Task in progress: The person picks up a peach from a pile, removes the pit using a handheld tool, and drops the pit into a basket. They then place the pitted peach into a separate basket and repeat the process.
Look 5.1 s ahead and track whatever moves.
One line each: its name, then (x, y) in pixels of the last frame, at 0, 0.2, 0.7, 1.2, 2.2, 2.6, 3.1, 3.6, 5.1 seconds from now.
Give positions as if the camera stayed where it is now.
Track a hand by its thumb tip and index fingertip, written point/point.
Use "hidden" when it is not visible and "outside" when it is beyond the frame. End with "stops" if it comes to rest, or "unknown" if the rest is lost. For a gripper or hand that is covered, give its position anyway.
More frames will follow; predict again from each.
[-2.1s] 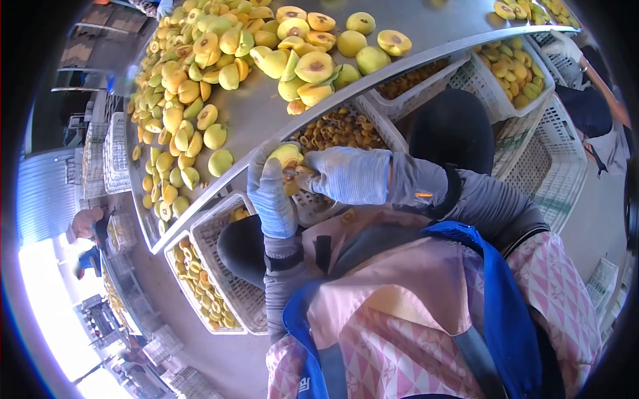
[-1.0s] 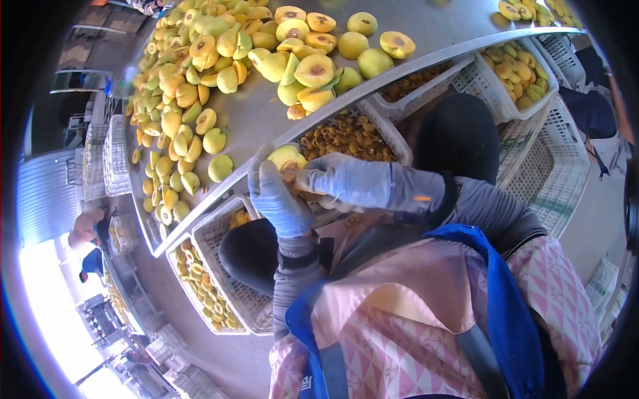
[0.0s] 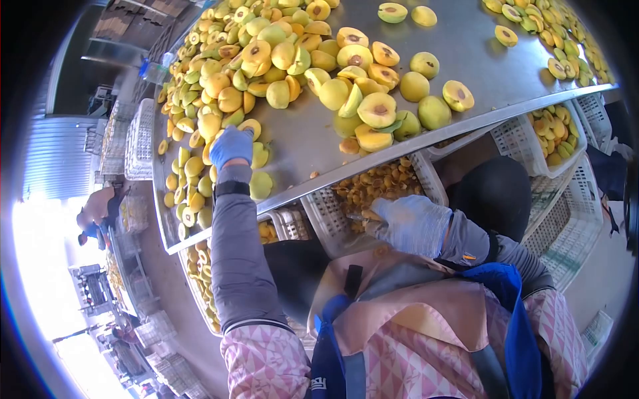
pitting knife: (365, 216) (363, 213) (369, 188) (358, 237) (361, 203) (362, 215) (362, 217) (362, 221) (370, 187)
yellow peach half: (250, 129) (270, 119) (353, 207) (341, 211) (355, 209) (360, 210) (360, 202) (364, 205) hidden
yellow-green peach half: (259, 155) (259, 155) (259, 155) (259, 155) (259, 155) (259, 155) (259, 155) (259, 155) (329, 193)
left hand: (248, 131)/(234, 133) (273, 122)/(261, 108) (324, 179)/(345, 166) (297, 189)/(327, 179) (313, 182)/(357, 175) (327, 184)/(352, 181) (335, 186)/(346, 177) (341, 194)/(343, 182) (300, 179)/(328, 162)
right hand: (374, 230)/(383, 217) (367, 230)/(375, 211) (363, 210)/(371, 188) (370, 266)/(372, 250) (363, 230)/(370, 211) (358, 233)/(356, 216) (364, 230)/(363, 222) (364, 221)/(359, 222) (368, 210)/(370, 183)

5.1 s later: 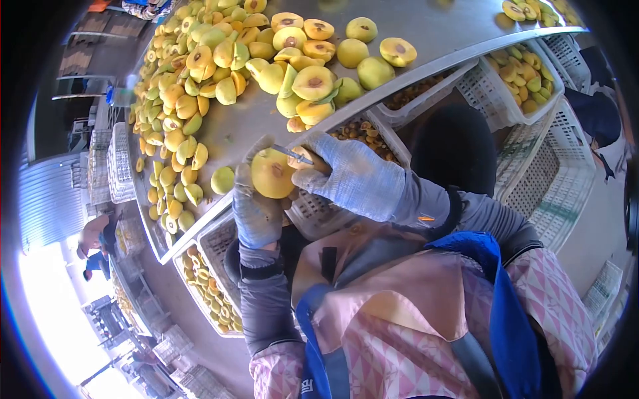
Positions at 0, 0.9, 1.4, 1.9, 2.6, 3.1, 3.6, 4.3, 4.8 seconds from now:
pitting knife: (300, 157) (303, 200) (309, 123) (259, 52) (208, 16) (226, 60) outside (285, 6) (249, 33)
yellow-green peach half: (273, 173) (265, 192) hidden hidden hidden hidden hidden hidden hidden
pile of peach halves: (205, 67) (205, 67) (205, 67) (205, 67) (229, 77) (261, 111) (258, 92) (230, 88) (249, 99)
left hand: (235, 163)/(265, 143) (242, 177)/(259, 171) (174, 174)/(169, 177) (157, 126)/(153, 126) (169, 71)/(166, 67) (198, 73)/(207, 70) (185, 91)/(185, 80) (234, 167)/(233, 153) (249, 179)/(252, 165)
right hand: (300, 180)/(302, 153) (305, 215)/(303, 190) (312, 144)/(319, 119) (255, 62)/(263, 48) (204, 23)/(210, 18) (226, 67)/(229, 60) outside (281, 14)/(290, 14) (255, 42)/(260, 36)

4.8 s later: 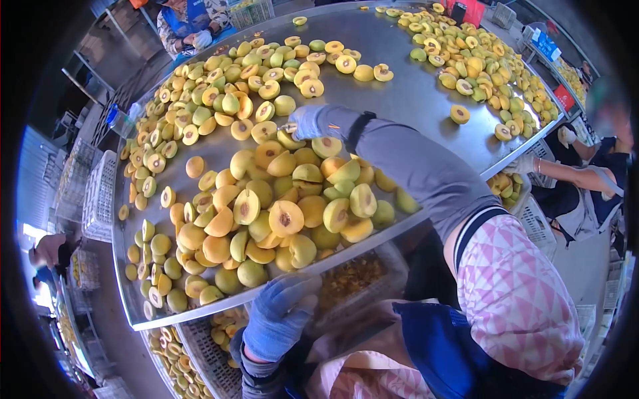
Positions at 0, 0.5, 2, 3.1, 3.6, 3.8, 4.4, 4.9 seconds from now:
pitting knife: (290, 128) (307, 247) (350, 302) (352, 310) (357, 313) (353, 302) (360, 308) (361, 298)
pile of peach halves: (280, 199) (265, 191) stops
orange peach half: hidden (298, 242) (340, 310) (341, 308) (347, 302) (333, 295) (329, 318) hidden
left hand: (314, 297)/(314, 283) (298, 260)/(281, 226) (339, 312)/(317, 287) (320, 304)/(331, 282) (339, 302)/(329, 282) (336, 289)/(326, 280) (303, 309)/(315, 296) (266, 257)/(242, 236)
right hand: (295, 140)/(297, 133) (310, 273)/(303, 243) (356, 317)/(357, 301) (353, 321)/(346, 310) (360, 321)/(360, 328) (358, 312)/(356, 299) (368, 311)/(355, 305) (366, 309)/(371, 296)

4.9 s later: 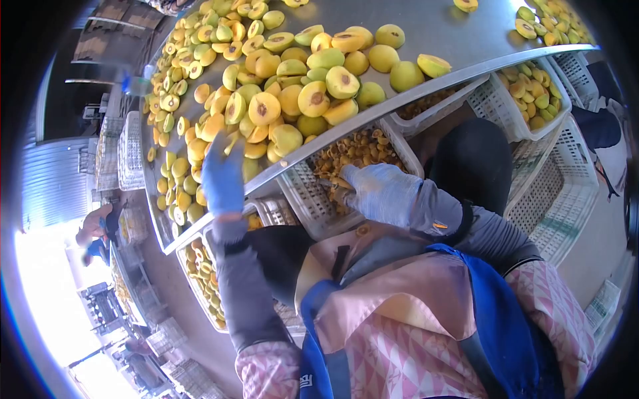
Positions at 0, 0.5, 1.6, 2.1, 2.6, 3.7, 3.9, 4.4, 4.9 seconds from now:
pitting knife: (337, 184) (323, 138) (322, 170) (328, 174) (329, 175) (334, 178) (334, 177) (331, 180) (333, 154)
orange peach half: (265, 108) (295, 131) (306, 168) (313, 170) (316, 170) (324, 168) (323, 169) (318, 170) (319, 155)
left hand: (242, 147)/(223, 133) (299, 130)/(288, 115) (275, 150)/(300, 144) (283, 145)/(305, 143) (269, 152)/(312, 144) (316, 152)/(315, 147) (289, 147)/(322, 146) (280, 154)/(310, 143) (285, 165)/(306, 141)
right hand: (343, 197)/(352, 183) (328, 154)/(335, 146) (328, 191)/(338, 174) (335, 192)/(344, 174) (334, 192)/(340, 174) (337, 194)/(339, 172) (339, 196)/(348, 177) (338, 196)/(344, 180) (336, 170)/(339, 142)

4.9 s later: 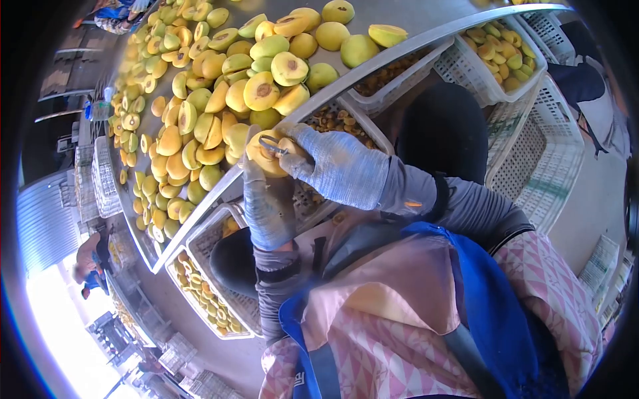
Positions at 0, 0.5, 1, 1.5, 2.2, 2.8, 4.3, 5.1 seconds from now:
pitting knife: (282, 149) (278, 163) (280, 168) (275, 169) (277, 174) (282, 174) (278, 177) (285, 180)
orange peach half: (268, 153) (259, 171) (267, 168) (257, 171) (265, 171) (272, 172) (266, 174) (277, 175)
left hand: (234, 169)/(255, 139) (232, 170)/(239, 149) (246, 171)/(243, 158) (226, 170)/(236, 152) (234, 172)/(241, 161) (244, 161)/(258, 150) (241, 166)/(249, 156) (256, 160)/(267, 156)
right hand: (286, 165)/(288, 134) (284, 179)/(291, 162) (289, 188)/(294, 170) (283, 194)/(291, 175) (283, 196)/(290, 173) (291, 194)/(296, 173) (283, 202)/(293, 179) (298, 200)/(302, 179)

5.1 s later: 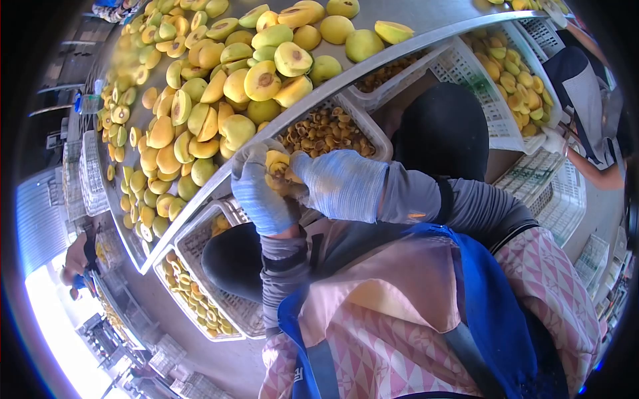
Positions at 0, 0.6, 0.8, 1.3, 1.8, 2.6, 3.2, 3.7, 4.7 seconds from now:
pitting knife: (288, 174) (289, 202) (278, 175) (279, 164) (283, 182) (287, 166) (290, 167) (293, 169) (284, 151)
orange peach half: (278, 169) (261, 171) (251, 171) (264, 164) (266, 177) (273, 164) (246, 195) (217, 294) hidden
yellow peach half: (237, 131) (237, 131) (237, 131) (237, 131) (237, 131) (237, 131) (237, 131) (237, 131) (260, 160)
left hand: (257, 152)/(269, 149) (228, 158)/(256, 145) (247, 161)/(250, 142) (233, 176)/(243, 145) (226, 169)/(261, 148) (263, 150)/(263, 149) (201, 192)/(225, 178) (185, 281)/(183, 277) (222, 157)/(246, 137)
right hand: (301, 196)/(305, 173) (291, 214)/(292, 193) (286, 199)/(290, 179) (282, 184)/(287, 168) (286, 200)/(287, 177) (294, 192)/(297, 180) (289, 181)/(298, 169) (300, 179)/(314, 171) (284, 172)/(286, 144)

